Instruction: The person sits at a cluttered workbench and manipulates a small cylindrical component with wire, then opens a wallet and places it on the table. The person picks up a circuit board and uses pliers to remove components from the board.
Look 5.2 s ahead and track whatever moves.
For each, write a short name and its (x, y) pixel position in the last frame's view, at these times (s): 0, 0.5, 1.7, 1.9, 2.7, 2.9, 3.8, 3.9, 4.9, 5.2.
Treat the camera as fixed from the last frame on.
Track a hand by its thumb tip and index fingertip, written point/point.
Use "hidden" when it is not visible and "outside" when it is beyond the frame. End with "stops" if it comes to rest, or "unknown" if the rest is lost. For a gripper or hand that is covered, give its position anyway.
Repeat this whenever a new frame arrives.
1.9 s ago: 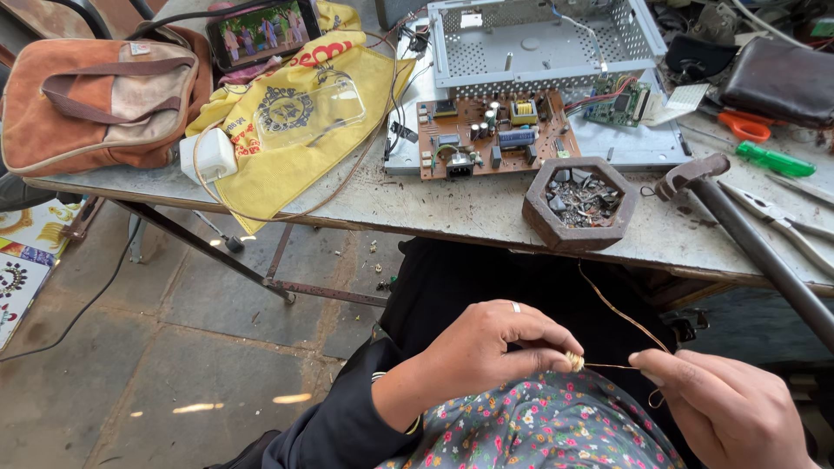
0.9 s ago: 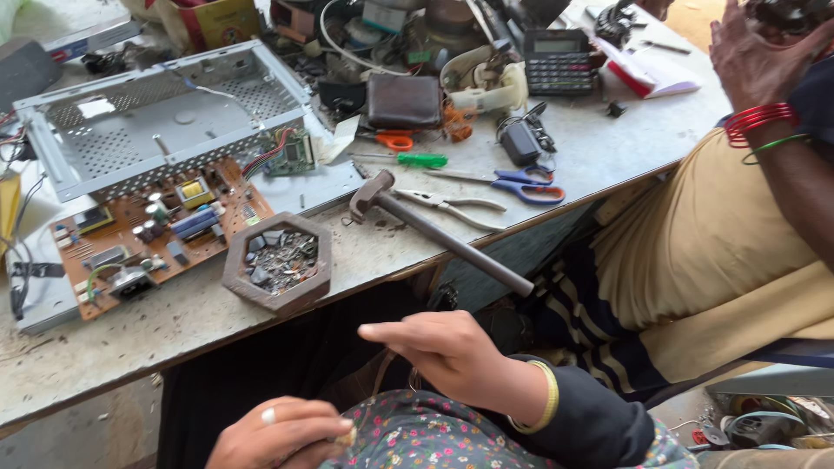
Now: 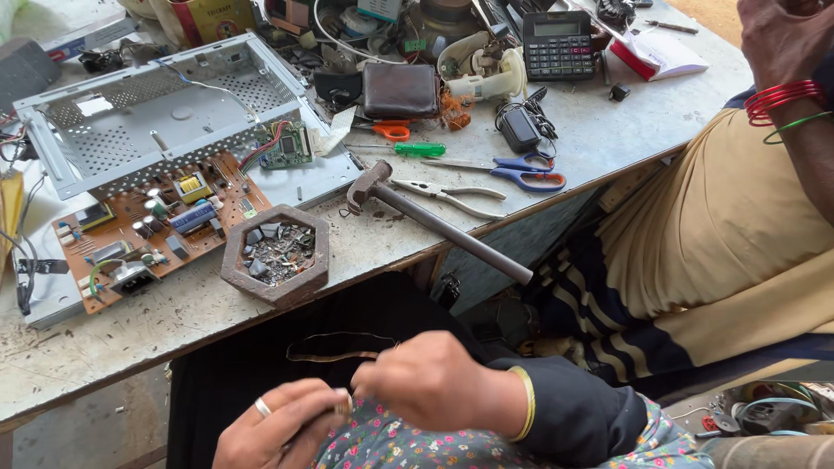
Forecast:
small cream coil bobbin: (343, 405) (332, 390) (347, 399) (340, 388) (363, 397) (364, 393) (344, 381) (338, 377) (283, 377) (305, 381)
thin copper wire: (358, 354) (353, 388) (334, 363) (361, 381) (358, 354) (364, 351) (373, 379) (371, 378) (352, 380) (376, 386)
left hand: (342, 417)/(339, 394) (327, 407)/(320, 384) (355, 414)/(340, 395) (337, 396)/(338, 380) (355, 419)/(352, 389) (358, 408)/(357, 388) (341, 398)/(344, 374) (337, 388)/(338, 367) (286, 390)/(280, 364) (307, 391)/(308, 376)
right hand: (374, 390)/(364, 389) (379, 424)/(355, 417) (378, 398)/(355, 370) (382, 421)/(352, 412) (382, 389)/(373, 377) (385, 385)/(365, 373) (400, 392)/(376, 386) (404, 393)/(378, 388) (404, 397)/(374, 393) (392, 367)/(360, 345)

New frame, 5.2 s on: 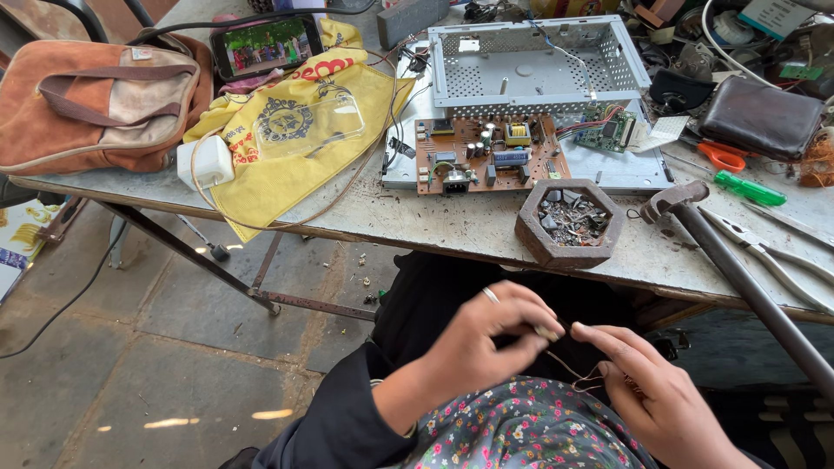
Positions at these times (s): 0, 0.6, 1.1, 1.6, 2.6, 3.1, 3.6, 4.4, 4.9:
small cream coil bobbin: (546, 332) (574, 369) (574, 370) (579, 385) (586, 390) (571, 364) (568, 356) (574, 382) (585, 400)
thin copper wire: (580, 378) (606, 384) (617, 380) (598, 371) (647, 355) (583, 330) (584, 343) (586, 364) (631, 376)
left hand: (542, 341)/(553, 330) (567, 383)/(579, 364) (565, 383)/(578, 366) (568, 397)/(586, 380) (577, 398)/(589, 380) (567, 377)/(568, 358) (560, 367)/(555, 355) (565, 395)/(569, 384) (577, 413)/(589, 398)
right hand: (602, 372)/(583, 334) (577, 382)/(561, 365) (592, 365)/(579, 363) (619, 379)/(605, 366) (696, 365)/(682, 362) (586, 391)/(572, 356) (607, 388)/(588, 363) (620, 385)/(599, 344) (649, 373)/(659, 382)

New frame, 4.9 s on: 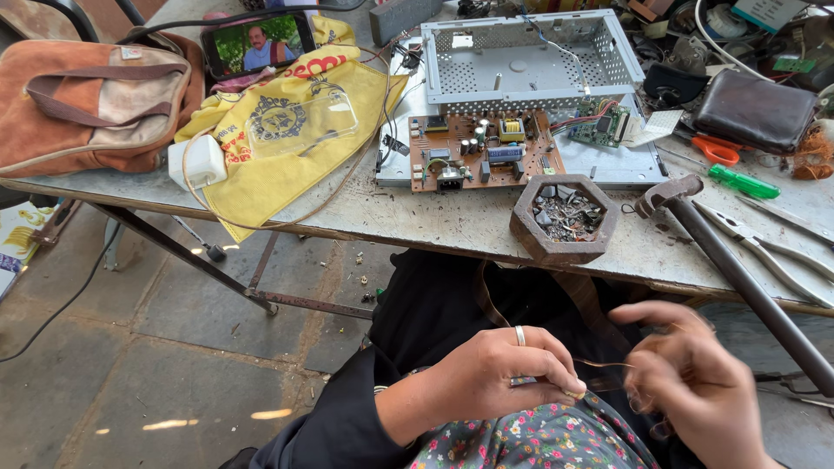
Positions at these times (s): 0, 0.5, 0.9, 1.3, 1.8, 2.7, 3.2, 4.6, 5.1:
small cream coil bobbin: (576, 392) (564, 371) (565, 363) (572, 395) (577, 402) (573, 378) (578, 353) (561, 345) (564, 374)
thin copper wire: (623, 367) (611, 353) (589, 370) (595, 377) (627, 375) (614, 367) (623, 346) (609, 356) (599, 330)
left hand: (567, 405)/(580, 390) (560, 384)/(561, 366) (555, 380)/(562, 365) (560, 405)/(568, 389) (565, 413)/(569, 400) (559, 381)/(563, 365) (560, 366)/(571, 331) (558, 355)/(569, 336) (556, 385)/(572, 366)
right hand: (641, 364)/(650, 372) (615, 392)/(609, 375) (622, 411)/(599, 383) (616, 408)/(609, 395) (644, 352)/(639, 350) (583, 414)/(570, 385) (601, 380)/(599, 363) (583, 387)/(577, 363) (602, 365)/(591, 337)

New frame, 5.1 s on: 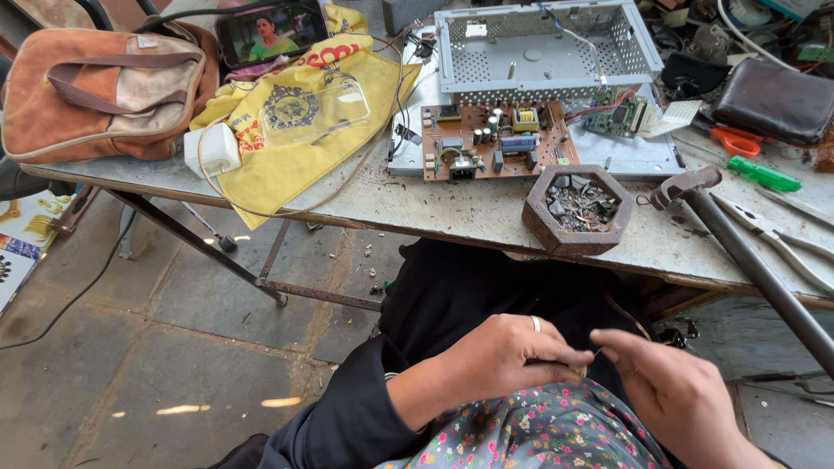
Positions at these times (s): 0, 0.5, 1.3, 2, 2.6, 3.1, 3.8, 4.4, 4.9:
small cream coil bobbin: (579, 369) (575, 350) (563, 328) (572, 348) (578, 352) (577, 345) (565, 329) (556, 306) (591, 365)
thin copper wire: (615, 326) (631, 316) (623, 342) (607, 346) (629, 357) (602, 335) (602, 338) (587, 345) (613, 343)
left hand: (570, 380)/(586, 361) (572, 361)/(585, 342) (561, 333)/(573, 316) (571, 354)/(581, 340) (572, 357)/(583, 341) (570, 356)/(583, 338) (557, 336)/(572, 315) (549, 310)/(554, 295) (582, 374)/(593, 356)
right hand: (617, 361)/(606, 333) (618, 357)/(607, 332) (601, 379)/(582, 347) (638, 380)/(624, 366) (623, 399)/(607, 378) (626, 342)/(617, 327) (634, 359)/(623, 334) (619, 391)/(589, 354) (645, 332)/(625, 312)

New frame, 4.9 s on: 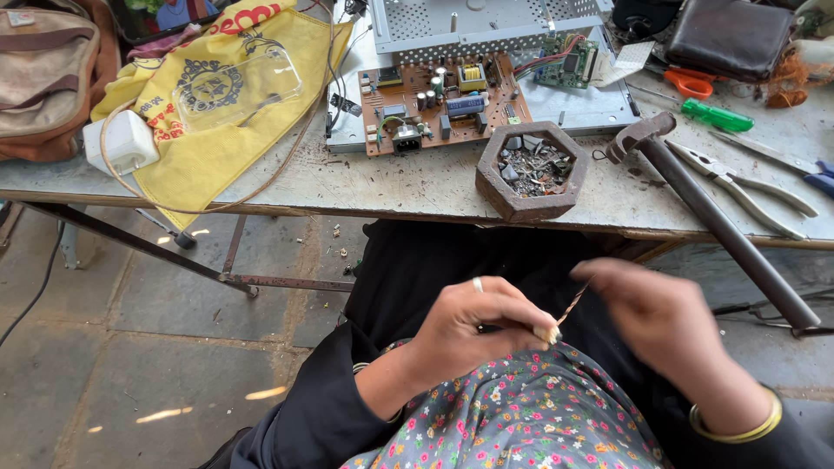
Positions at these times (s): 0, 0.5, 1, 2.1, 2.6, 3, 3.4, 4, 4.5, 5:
small cream coil bobbin: (549, 334) (539, 315) (532, 299) (527, 301) (543, 322) (556, 344) (556, 344) (537, 309) (554, 357) (547, 327)
thin copper wire: (573, 304) (570, 297) (547, 314) (601, 300) (562, 323) (562, 301) (563, 305) (555, 324) (552, 313) (576, 308)
left hand: (540, 343)/(549, 324) (531, 324)/(536, 312) (526, 313)/(531, 298) (524, 315)/(523, 304) (537, 339)/(541, 321) (540, 355)/(544, 342) (543, 360)/(548, 344) (527, 319)/(525, 306) (545, 365)/(550, 345) (535, 341)/(539, 322)
right hand: (604, 289)/(583, 271) (594, 328)/(581, 269) (593, 374)/(555, 333) (650, 298)/(639, 302) (559, 348)/(564, 322) (573, 337)/(560, 316) (580, 332)/(563, 297) (566, 352)/(551, 330) (566, 356)/(544, 311) (578, 356)/(570, 306)

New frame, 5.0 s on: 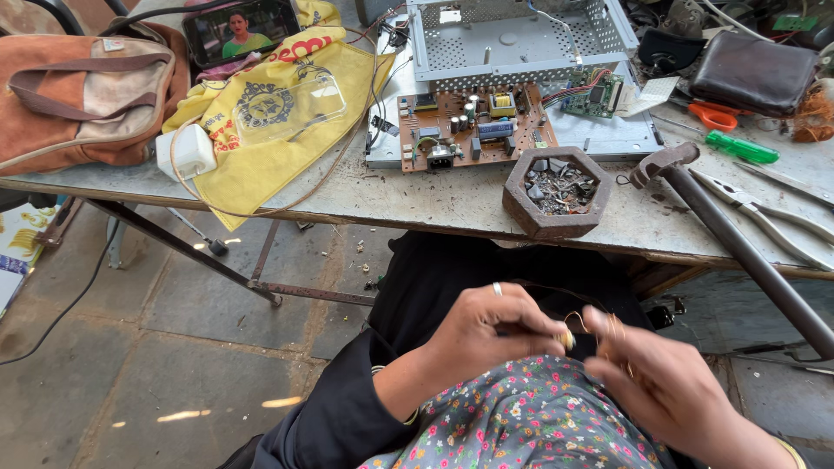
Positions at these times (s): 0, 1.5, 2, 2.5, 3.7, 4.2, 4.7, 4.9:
small cream coil bobbin: (564, 340) (565, 330) (547, 325) (550, 362) hidden hidden (499, 315) (520, 343)
thin copper wire: (593, 326) hidden hidden (653, 339) hidden hidden (567, 326) hidden
left hand: (551, 354)/(556, 334) (558, 340)/(556, 326) (539, 339)/(541, 327) (544, 375)/(547, 364) unknown
right hand: (594, 373)/(587, 323) (581, 358)/(577, 344) (566, 371)/(552, 346) (660, 299)/(675, 338) (582, 359)/(572, 348) (572, 365)/(561, 349) (571, 375)/(574, 366) (594, 370)/(577, 338)

